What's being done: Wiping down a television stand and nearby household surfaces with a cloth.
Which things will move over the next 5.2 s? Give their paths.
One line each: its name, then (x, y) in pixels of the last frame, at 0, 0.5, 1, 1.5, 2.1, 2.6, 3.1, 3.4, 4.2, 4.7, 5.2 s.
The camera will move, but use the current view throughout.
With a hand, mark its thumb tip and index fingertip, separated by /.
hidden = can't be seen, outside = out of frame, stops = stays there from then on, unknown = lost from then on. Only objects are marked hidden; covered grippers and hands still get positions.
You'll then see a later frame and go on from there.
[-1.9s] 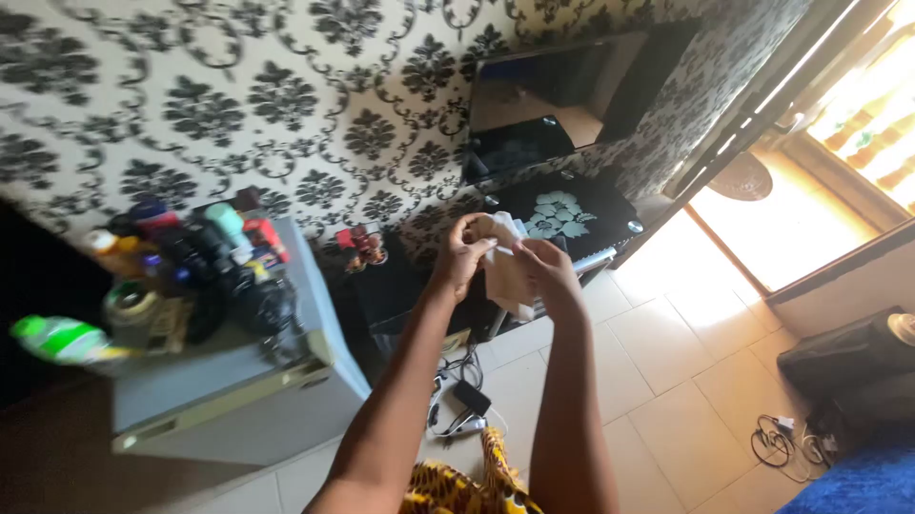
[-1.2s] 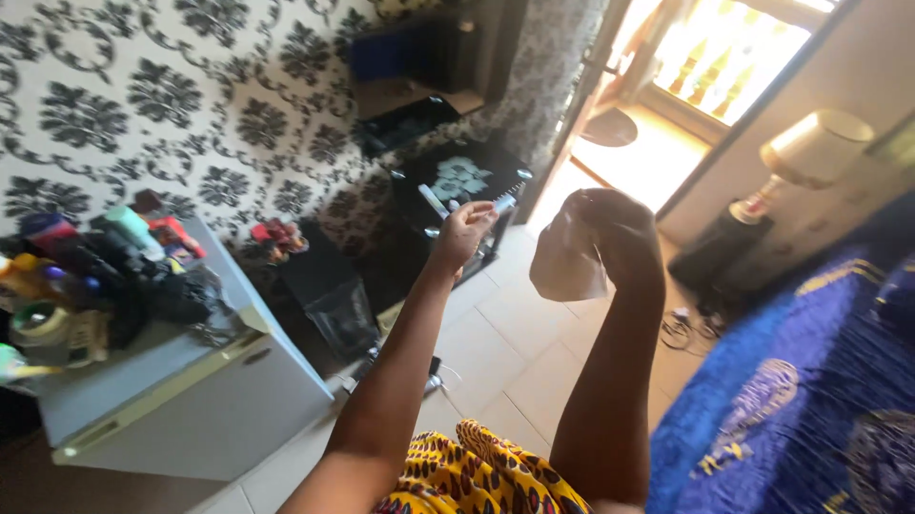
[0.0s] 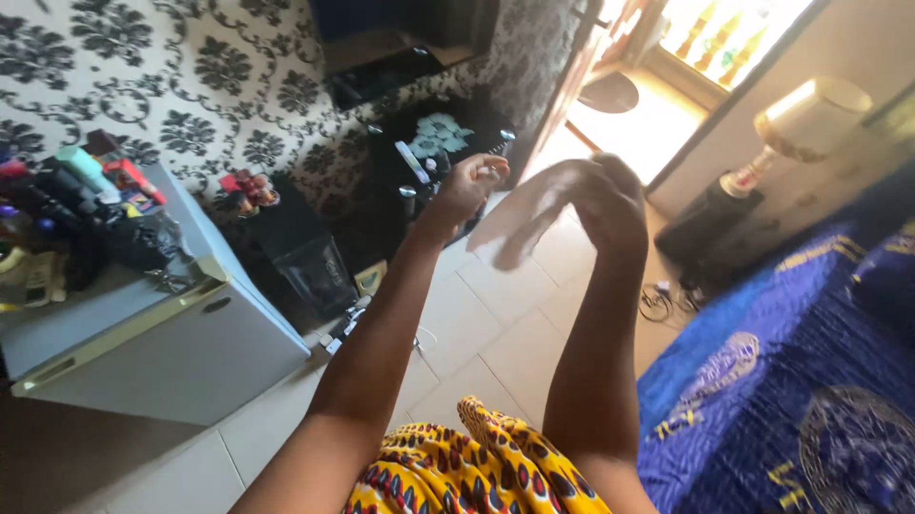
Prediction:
white cloth: (526, 214) (498, 265) (403, 213) (343, 220) (321, 255) (311, 255) (304, 248) (292, 221) (341, 134) (409, 209) (409, 211)
makeup brush with black bristles: hidden hidden hidden (245, 225) (245, 225) (245, 225) (247, 219) (242, 189) (282, 115) (329, 174) (333, 149)
left hand: (501, 172)/(506, 164) (477, 251)/(465, 177) (397, 194)/(357, 172) (268, 210)/(270, 210) (276, 260)/(247, 254) (279, 242)/(248, 236) (265, 220)/(255, 231) (259, 197)/(263, 200) (275, 124)/(293, 139) (328, 180)/(357, 185) (361, 160)/(354, 148)
right hand: (549, 207)/(546, 206) (505, 198)/(501, 193) (405, 237)/(408, 142) (336, 195)/(334, 182) (315, 224)/(325, 215) (308, 237)/(318, 223) (300, 228)/(311, 220) (284, 198)/(295, 190) (361, 99)/(363, 88) (417, 184)/(414, 176) (388, 186)/(390, 175)

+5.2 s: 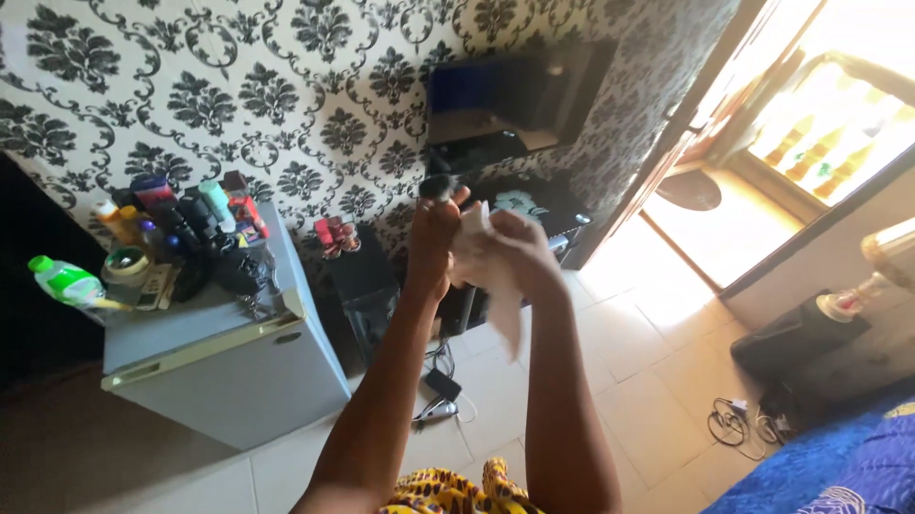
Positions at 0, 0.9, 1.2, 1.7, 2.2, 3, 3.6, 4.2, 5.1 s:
white cloth: (489, 264) (442, 206) (444, 225) (452, 254) (453, 267) (447, 265) (413, 247) (407, 260) (399, 226)
makeup brush with black bristles: (437, 197) (406, 153) (445, 155) (516, 190) (492, 219) (486, 214) (469, 208) stops
makeup brush with pinkish-brown bristles: (349, 237) (349, 237) (349, 237) (349, 237) (349, 237) (349, 237) (349, 237) (349, 237) (373, 194)
left hand: (455, 210)/(450, 198) (400, 174)/(422, 171) (432, 178)/(444, 177) (459, 234)/(454, 223) (455, 249)/(449, 238) (443, 242)/(432, 236) (385, 247)/(365, 254) (366, 241)/(344, 231) (380, 205)/(385, 214)
right hand: (476, 238)/(479, 228) (454, 184)/(453, 175) (440, 197)/(445, 180) (499, 211)/(507, 210) (484, 233)/(492, 228) (494, 229)/(502, 220) (418, 228)/(413, 230) (413, 243)/(408, 243) (406, 207)/(399, 207)

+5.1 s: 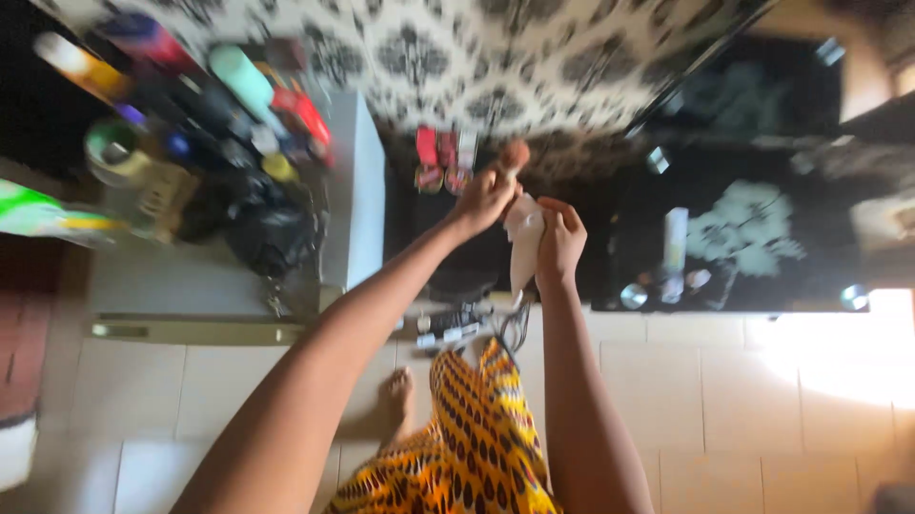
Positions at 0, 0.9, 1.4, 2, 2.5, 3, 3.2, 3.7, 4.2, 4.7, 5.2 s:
white cloth: (523, 236) outside outside outside outside outside outside outside outside (569, 485) (603, 339)
makeup brush with pinkish-brown bristles: (509, 163) (720, 373) hidden hidden hidden hidden hidden hidden hidden (736, 505) (754, 332)
left hand: (513, 177)/(514, 189) (666, 363)/(703, 230) outside outside unknown

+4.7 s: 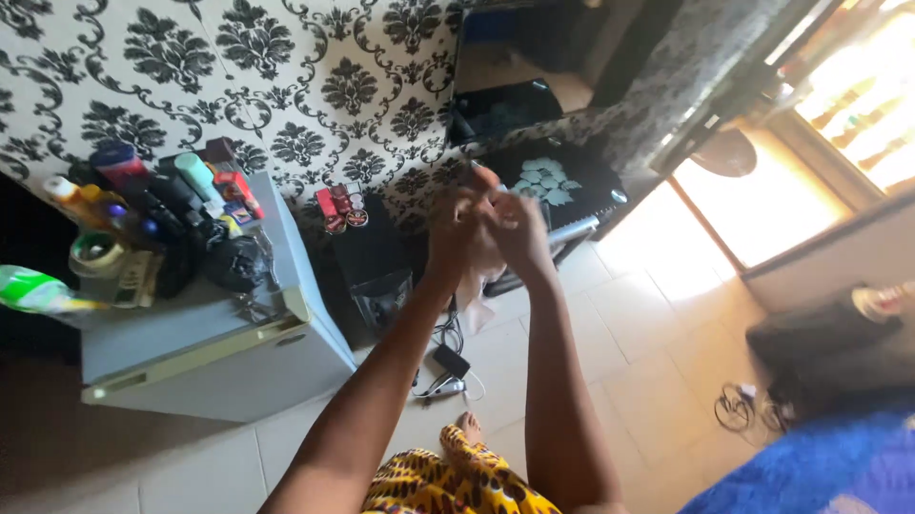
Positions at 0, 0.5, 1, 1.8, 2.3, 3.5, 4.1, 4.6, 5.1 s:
white cloth: (478, 286) (480, 252) (469, 275) (491, 264) (558, 261) (609, 383) (613, 334) (596, 332) (556, 284)
makeup brush with pinkish-brown bristles: (485, 187) (525, 203) (508, 231) (501, 220) stops
left hand: (478, 210)/(476, 199) (476, 227)/(471, 204) (467, 249)/(463, 231) (488, 230)/(480, 219) (558, 247)/(562, 235) (639, 345)/(651, 341) (595, 293)/(594, 292) (622, 259)/(629, 264) (595, 215)/(606, 222)
right hand: (488, 207)/(502, 194) (506, 206)/(510, 209) (504, 237)/(511, 234) (504, 247)/(507, 251) (592, 235)/(587, 222) (687, 335)/(693, 334) (688, 339)/(680, 326) (700, 329)/(703, 316) (629, 287)/(641, 260)

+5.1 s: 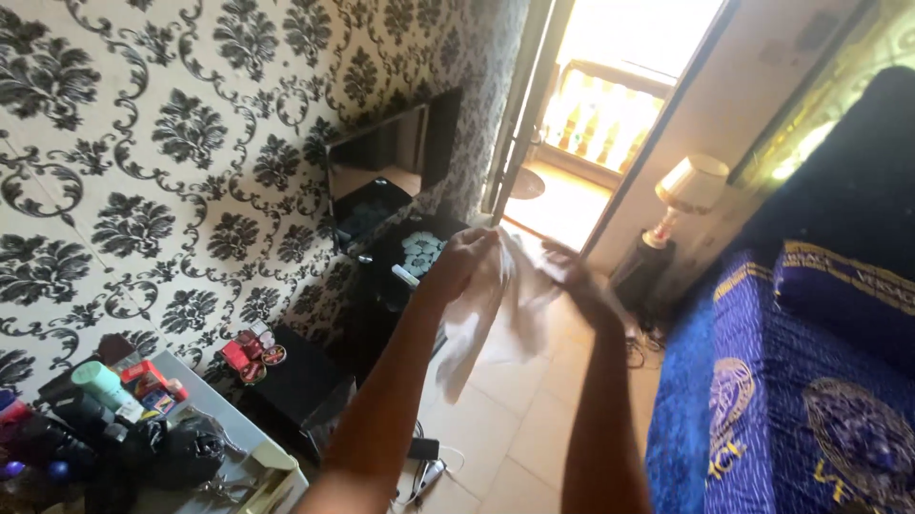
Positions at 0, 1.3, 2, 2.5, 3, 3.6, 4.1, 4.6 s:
white cloth: (497, 303) (377, 332) (337, 354) (326, 375) (322, 374) (290, 305) (423, 286) (500, 319)
round gold-rimmed tin with red label: (253, 373) (253, 373) (253, 373) (265, 378) (269, 377) (307, 346) (371, 293) (401, 301)
left hand: (497, 236)/(506, 238) (343, 319)/(347, 305) (285, 395)/(269, 399) (273, 386)/(247, 403) (274, 389)/(257, 389) (264, 317)/(289, 295) (328, 289)/(353, 267) (461, 286)/(490, 281)
right hand: (549, 274)/(545, 252) (380, 325)/(371, 313) (331, 343)/(332, 329) (320, 359)/(324, 350) (318, 358)/(321, 347) (313, 308)/(293, 299) (412, 260)/(409, 235) (500, 260)/(494, 270)

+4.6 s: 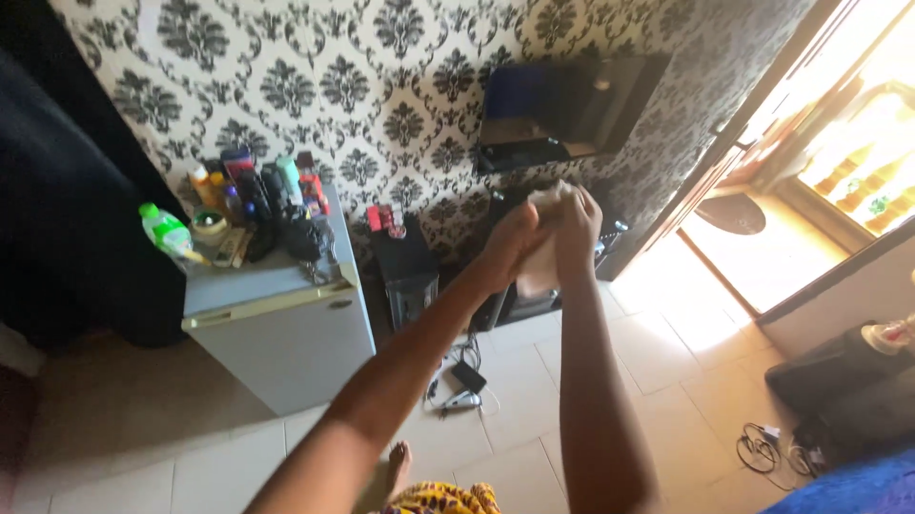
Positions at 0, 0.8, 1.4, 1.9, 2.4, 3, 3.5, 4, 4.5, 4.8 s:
white cloth: (540, 246) (512, 269) (559, 232) (533, 219) (522, 220) (516, 240) (543, 240) (553, 241) (558, 238) (563, 237)
round gold-rimmed tin with red label: (472, 191) (497, 214) (542, 222) (514, 212) (493, 159) (534, 211) (581, 230) (576, 231) (580, 234) (579, 239)
left hand: (521, 197)/(553, 215) (482, 215)/(516, 217) (521, 208)/(555, 237) (498, 188)/(509, 186) (478, 154)/(491, 157) (526, 202)/(535, 213) (547, 225)/(547, 223) (554, 222)/(552, 216) (560, 220)/(554, 209) (565, 218)/(560, 207)
right hand: (569, 195)/(557, 200) (530, 263)/(519, 254) (551, 229)/(557, 237) (543, 197)/(554, 185) (539, 187)/(556, 182) (541, 210)/(543, 204) (584, 229)/(590, 229) (579, 231)/(583, 233) (583, 234)/(587, 237) (585, 236)/(593, 244)

